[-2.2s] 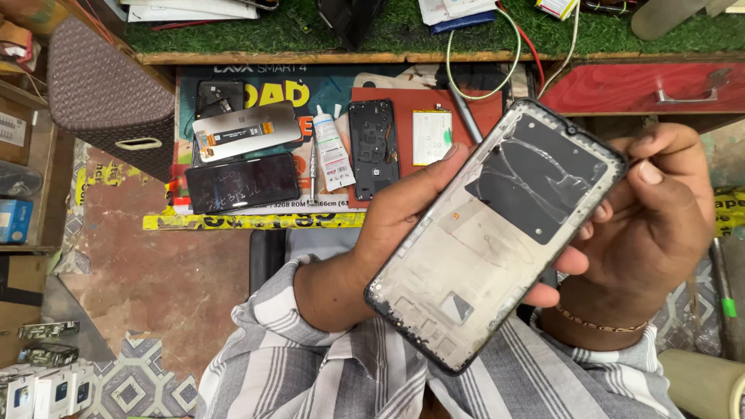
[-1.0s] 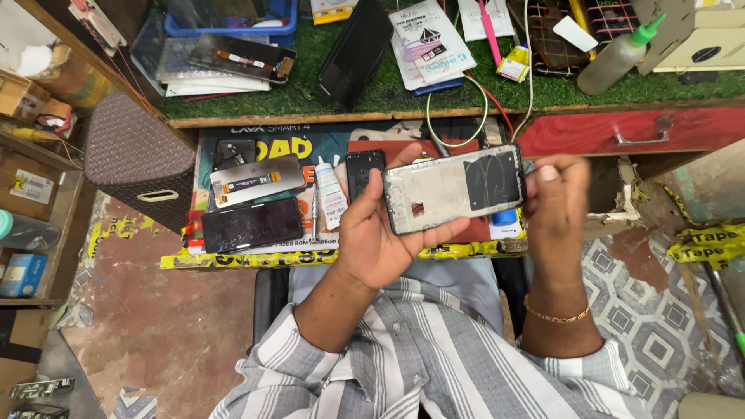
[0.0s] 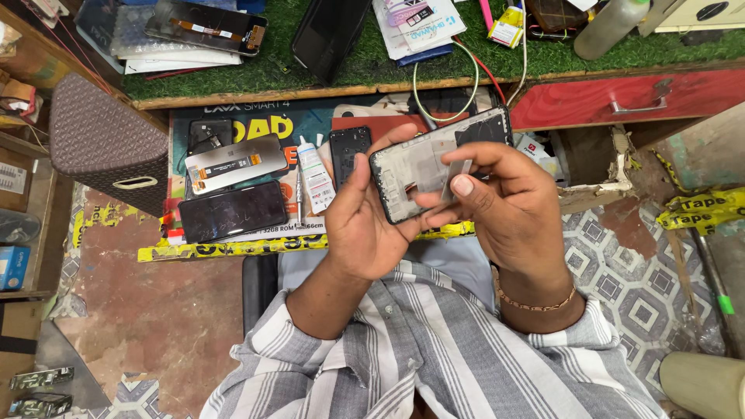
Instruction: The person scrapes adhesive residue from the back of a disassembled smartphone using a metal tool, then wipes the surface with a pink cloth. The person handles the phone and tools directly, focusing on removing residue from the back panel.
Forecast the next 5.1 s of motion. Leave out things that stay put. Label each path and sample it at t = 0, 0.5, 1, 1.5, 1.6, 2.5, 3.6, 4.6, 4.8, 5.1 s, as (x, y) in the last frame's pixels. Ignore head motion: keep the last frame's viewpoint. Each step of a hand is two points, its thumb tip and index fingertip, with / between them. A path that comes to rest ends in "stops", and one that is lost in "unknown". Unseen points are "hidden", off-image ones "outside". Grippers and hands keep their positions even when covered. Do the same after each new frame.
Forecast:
disassembled smartphone frame: (440, 165) (440, 160) (443, 147) (442, 145) (443, 144) (442, 142) (453, 193) (446, 188) stops
small metal scraper blade: (456, 179) (440, 181) (405, 170) (403, 171) (402, 172) (394, 178) hidden (395, 181) stops
left hand: (353, 150)/(409, 135) (357, 153)/(410, 130) (367, 165)/(412, 142) (369, 171)/(410, 142) (369, 173)/(411, 150) (371, 178)/(404, 156) (381, 186)/(425, 158) (366, 171)/(416, 157) stops
right hand: (462, 177)/(450, 158) (452, 195)/(459, 187) (407, 180)/(412, 163) (404, 180)/(409, 167) (405, 178)/(408, 167) (394, 181)/(403, 174) (418, 212)/(404, 206) (396, 190)/(399, 173) (395, 188)/(398, 172) (393, 192)/(397, 179)

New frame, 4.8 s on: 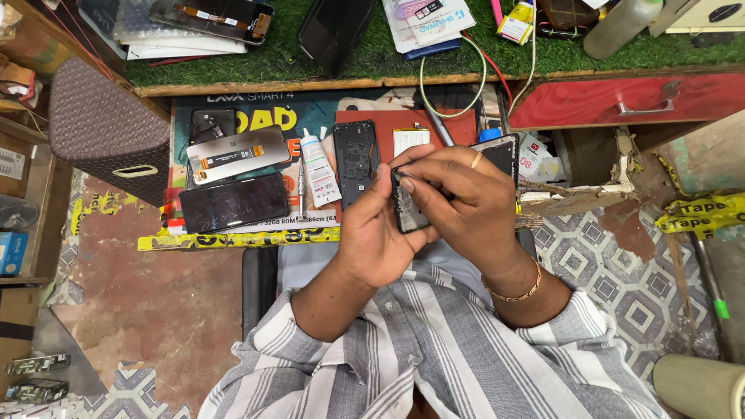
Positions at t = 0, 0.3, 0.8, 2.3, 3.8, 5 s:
disassembled smartphone frame: (454, 183) (454, 184) (457, 185) (462, 205) (457, 200) (455, 194)
small metal scraper blade: (404, 175) (404, 179) (398, 224) (410, 202) (420, 180) hidden
left hand: (376, 163)/(426, 151) (378, 164)/(429, 150) (386, 167)/(431, 161) (392, 170)/(439, 168) (385, 167)/(432, 161) (386, 167)/(434, 163)
right hand: (405, 183)/(409, 166) (404, 186)/(408, 173) (393, 234)/(393, 219) (414, 206)/(415, 193) (418, 186)/(423, 171) (400, 232)/(400, 219)

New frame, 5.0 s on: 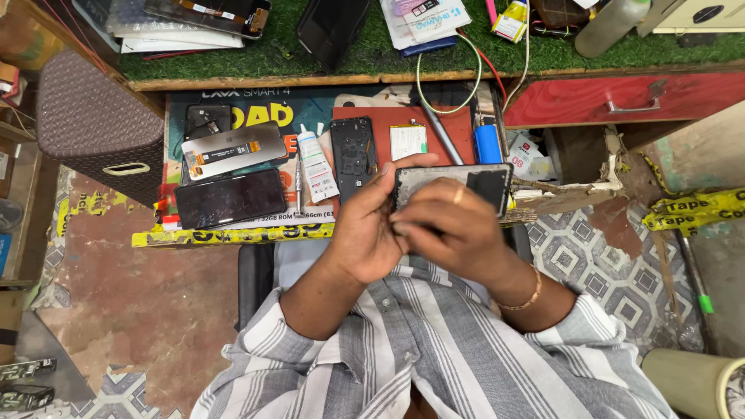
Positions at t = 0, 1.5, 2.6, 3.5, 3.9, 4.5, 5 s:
disassembled smartphone frame: (453, 190) (445, 204) (435, 196) (423, 205) stops
small metal scraper blade: hidden (426, 151) (439, 154) (411, 172) (421, 162) hidden hidden
left hand: (384, 163)/(432, 159) (368, 168)/(411, 136) (378, 174)/(417, 138) (376, 182)/(418, 153) stops
right hand: (399, 228)/(399, 215) (426, 164)/(429, 145) (423, 153)/(440, 145) (404, 178)/(422, 177) (421, 167)/(432, 162) (402, 189)/(415, 185) (394, 211)/(408, 208)

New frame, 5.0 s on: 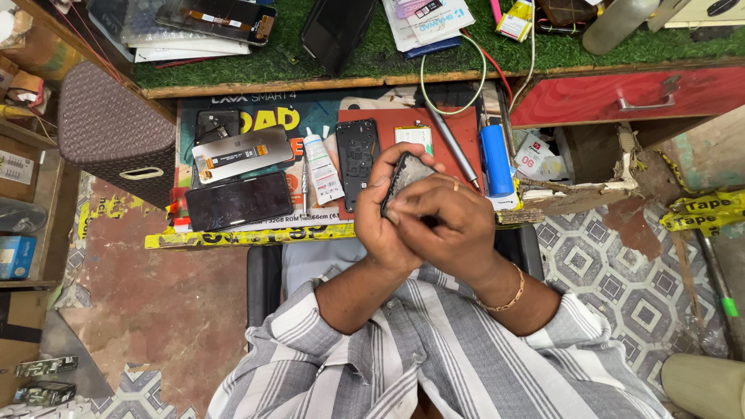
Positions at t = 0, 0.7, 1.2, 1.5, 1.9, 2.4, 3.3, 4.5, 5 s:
disassembled smartphone frame: (426, 207) (434, 221) (424, 208) (428, 219) (430, 224) (427, 228) (415, 212) (421, 218) (432, 234)
left hand: (378, 182)/(413, 152) (391, 179)/(433, 159) (378, 177)/(414, 154) (384, 176)/(427, 158) (378, 170)/(424, 153) (366, 168)/(418, 148) (368, 173)/(403, 147) (377, 171)/(413, 150) (390, 178)/(430, 161)
right hand: (393, 212)/(406, 209) (403, 221)/(413, 216) (395, 203)/(409, 196) (399, 215)/(407, 211) (423, 209)/(428, 211) (491, 168)/(478, 154) (399, 183)/(405, 173) (399, 195)/(403, 183) (408, 209)/(402, 203)

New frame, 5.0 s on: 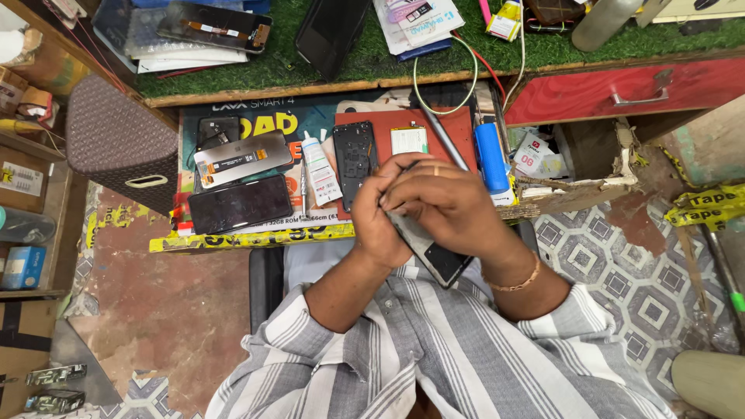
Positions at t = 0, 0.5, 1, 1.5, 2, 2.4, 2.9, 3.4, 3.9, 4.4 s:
disassembled smartphone frame: (426, 230) (439, 288) (429, 320) (425, 221) (413, 203) (411, 195) (406, 204) (412, 192) (421, 244) (434, 289)
small metal scraper blade: hidden (515, 142) (498, 147) (470, 178) (430, 165) (430, 170) (416, 176) (467, 168) (523, 158) (582, 148)
left hand: (383, 176)/(422, 160) (385, 162)/(449, 193) (385, 188)/(455, 237) (376, 181)/(420, 157) (376, 191)/(408, 157) (391, 203)/(400, 153) (386, 200)/(401, 156) (367, 170)/(396, 141) (388, 166)/(437, 176) (386, 169)/(447, 202)
right hand: (401, 206)/(395, 200) (519, 139)/(519, 135) (494, 150)/(495, 146) (459, 181)/(467, 170) (428, 172)/(440, 161) (421, 174)/(432, 170) (415, 181)/(423, 169) (387, 219)/(395, 208) (421, 228)/(410, 227) (611, 150)/(604, 140)

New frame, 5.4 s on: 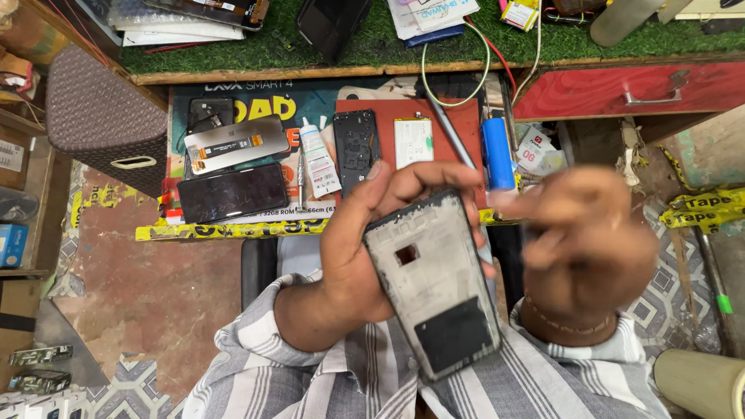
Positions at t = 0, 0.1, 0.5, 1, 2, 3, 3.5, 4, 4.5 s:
disassembled smartphone frame: (432, 283) (432, 269) (427, 270) (429, 282) (434, 241) (428, 215) (428, 218) (421, 225) (421, 228)
small metal scraper blade: hidden hidden hidden hidden (479, 178) (427, 145) (422, 146) (418, 161) (426, 151)
left hand: (375, 163)/(466, 193) (369, 158)/(462, 180) (341, 163)/(457, 159) (340, 146)/(464, 167) (373, 147)/(459, 157) (393, 156)/(441, 147) (396, 159)/(444, 143) (396, 163)/(438, 160) (400, 167)/(436, 169)
right hand: (499, 233)/(540, 241) (456, 280)/(489, 283) (473, 228)/(487, 237) (493, 213)/(531, 211) (464, 188)/(467, 183) (420, 157)/(430, 134) (419, 153)/(428, 143) (413, 165)/(419, 153) (423, 156)/(429, 149)

